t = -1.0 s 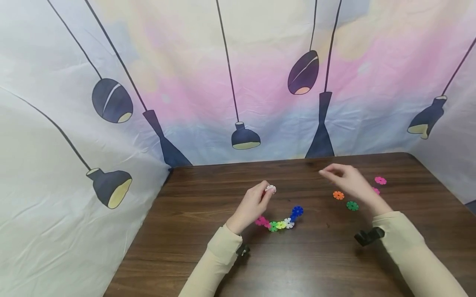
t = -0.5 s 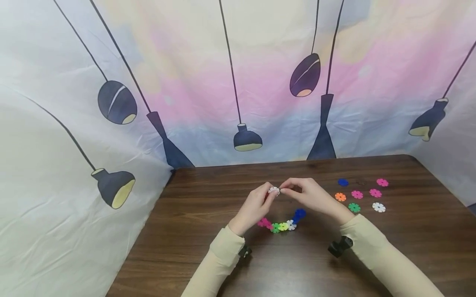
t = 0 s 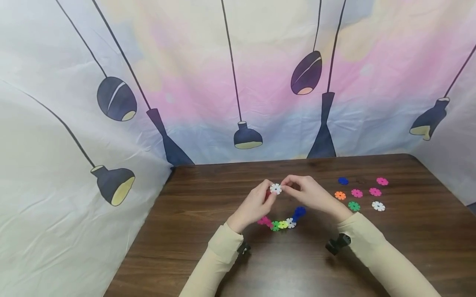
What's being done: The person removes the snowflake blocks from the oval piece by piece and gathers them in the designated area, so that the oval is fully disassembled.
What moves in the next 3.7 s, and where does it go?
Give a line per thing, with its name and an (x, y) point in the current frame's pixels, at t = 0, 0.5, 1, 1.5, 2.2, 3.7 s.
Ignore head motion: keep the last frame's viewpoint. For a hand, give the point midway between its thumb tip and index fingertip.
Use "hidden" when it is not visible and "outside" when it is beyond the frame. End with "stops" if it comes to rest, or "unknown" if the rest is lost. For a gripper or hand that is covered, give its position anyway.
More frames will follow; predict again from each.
multicolored chain of snowflake blocks: (282, 224) (282, 224) (283, 233) (284, 234) (281, 230) (281, 224)
white snowflake block: (276, 189) (314, 175) (326, 185) stops
red snowflake block: (269, 192) (269, 192) (272, 194) (276, 194) (280, 192) (289, 194)
white snowflake block: hidden hidden hidden hidden (272, 196) (282, 200)
orange snowflake block: hidden hidden hidden hidden (266, 199) (275, 205)
left hand: (270, 193) (266, 193) (269, 196) (271, 197) (276, 196) (278, 200)
right hand: (276, 188) (314, 176) (327, 185) (328, 188) (308, 180) (287, 194)

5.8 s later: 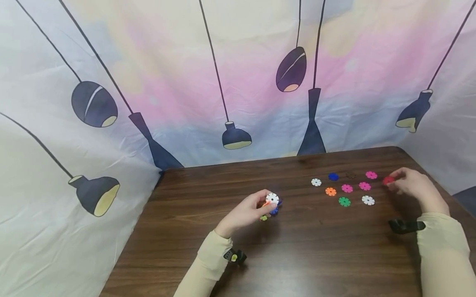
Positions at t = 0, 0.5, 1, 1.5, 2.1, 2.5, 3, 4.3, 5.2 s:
multicolored chain of snowflake blocks: (266, 215) (270, 203) (265, 219) (276, 227) (273, 233) (275, 245) (269, 240) (263, 236) (268, 236)
white snowflake block: (272, 199) (273, 198) (272, 195) (280, 205) (284, 215) (282, 208) (282, 205) (286, 208) (286, 205)
orange snowflake block: (266, 205) (268, 203) (264, 198) (272, 206) (274, 214) (273, 206) (274, 201) (278, 201) (278, 200)
left hand: (271, 206) (273, 201) (267, 203) (276, 216) (276, 225) (277, 217) (273, 212) (276, 211) (279, 209)

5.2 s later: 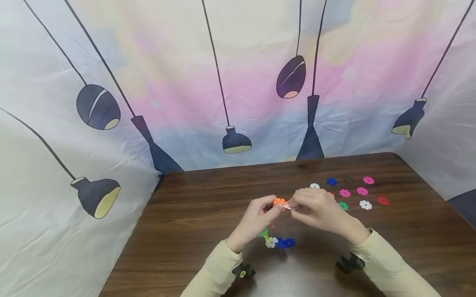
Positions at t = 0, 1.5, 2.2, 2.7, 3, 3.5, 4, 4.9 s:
multicolored chain of snowflake blocks: (269, 238) (265, 229) (262, 217) (260, 220) (258, 221) (261, 227) (264, 229) (266, 230)
white snowflake block: (287, 206) (298, 189) (325, 205) stops
orange snowflake block: (279, 202) (269, 192) (263, 183) (269, 186) (270, 186) (277, 192) (284, 198) (286, 201)
left hand: (280, 211) (269, 198) (256, 189) (262, 193) (262, 192) (268, 197) (276, 205) (277, 205)
right hand: (284, 212) (295, 193) (323, 204) (323, 205) (323, 205) (299, 192) (283, 202) (284, 204)

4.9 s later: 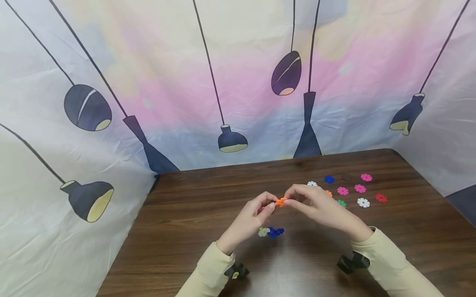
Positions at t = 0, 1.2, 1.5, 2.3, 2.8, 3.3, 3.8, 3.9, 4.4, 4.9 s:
multicolored chain of snowflake blocks: (263, 231) (259, 223) (257, 228) (256, 226) (254, 224) (254, 226) (256, 231) (258, 232) (256, 248) (253, 253)
orange snowflake block: (281, 202) (305, 173) (302, 185) (305, 197) (304, 201) stops
brown snowflake block: hidden (265, 196) (264, 194) hidden hidden (271, 198) (274, 200) (274, 200) (278, 216) (278, 222)
pink snowflake block: hidden (255, 202) (255, 200) (253, 197) (255, 195) (262, 197) (264, 199) (265, 200) (269, 215) (268, 219)
left hand: (273, 206) (266, 198) (266, 197) (261, 198) (253, 200) (260, 201) (262, 206) (263, 208) (266, 221) (265, 226)
right hand: (280, 205) (303, 174) (299, 185) (302, 196) (297, 191) (272, 203) (269, 207) (269, 207) (272, 220) (272, 226)

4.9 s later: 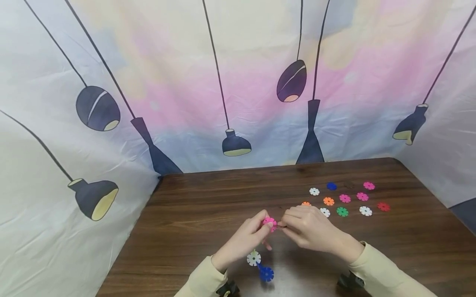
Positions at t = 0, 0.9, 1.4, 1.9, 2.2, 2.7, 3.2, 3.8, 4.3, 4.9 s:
multicolored chain of snowflake blocks: (254, 256) (255, 259) (249, 247) (236, 237) (236, 236) (236, 237) (238, 236) (237, 238) (241, 239) (252, 234)
brown snowflake block: (280, 225) (282, 228) (284, 211) (295, 189) (291, 194) (291, 198) (291, 200) (291, 200) hidden hidden
pink snowflake block: (270, 223) (271, 224) (255, 209) (242, 199) (245, 201) (250, 203) (252, 204) (251, 204) (259, 207) (265, 206)
left hand: (267, 229) (269, 231) (254, 214) (241, 203) (244, 203) (249, 206) (250, 208) (244, 206) (251, 209) (259, 212)
right hand: (274, 229) (277, 233) (276, 213) (291, 190) (288, 196) (287, 200) (289, 201) (273, 194) (256, 209) (262, 206)

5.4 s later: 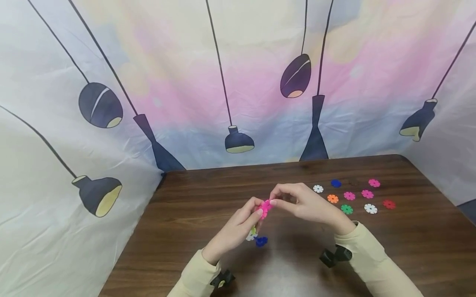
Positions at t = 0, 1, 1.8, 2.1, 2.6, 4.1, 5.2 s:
multicolored chain of snowflake blocks: (252, 233) (251, 228) (251, 226) (250, 224) (255, 223) stops
pink snowflake block: (267, 205) (267, 206) (284, 193) (285, 202) stops
pink snowflake block: (263, 213) (261, 211) (257, 207) (258, 206) (263, 209) (265, 205) (271, 206)
right hand: (265, 206) (265, 207) (282, 193) (282, 201) (285, 207) (264, 208) (265, 210)

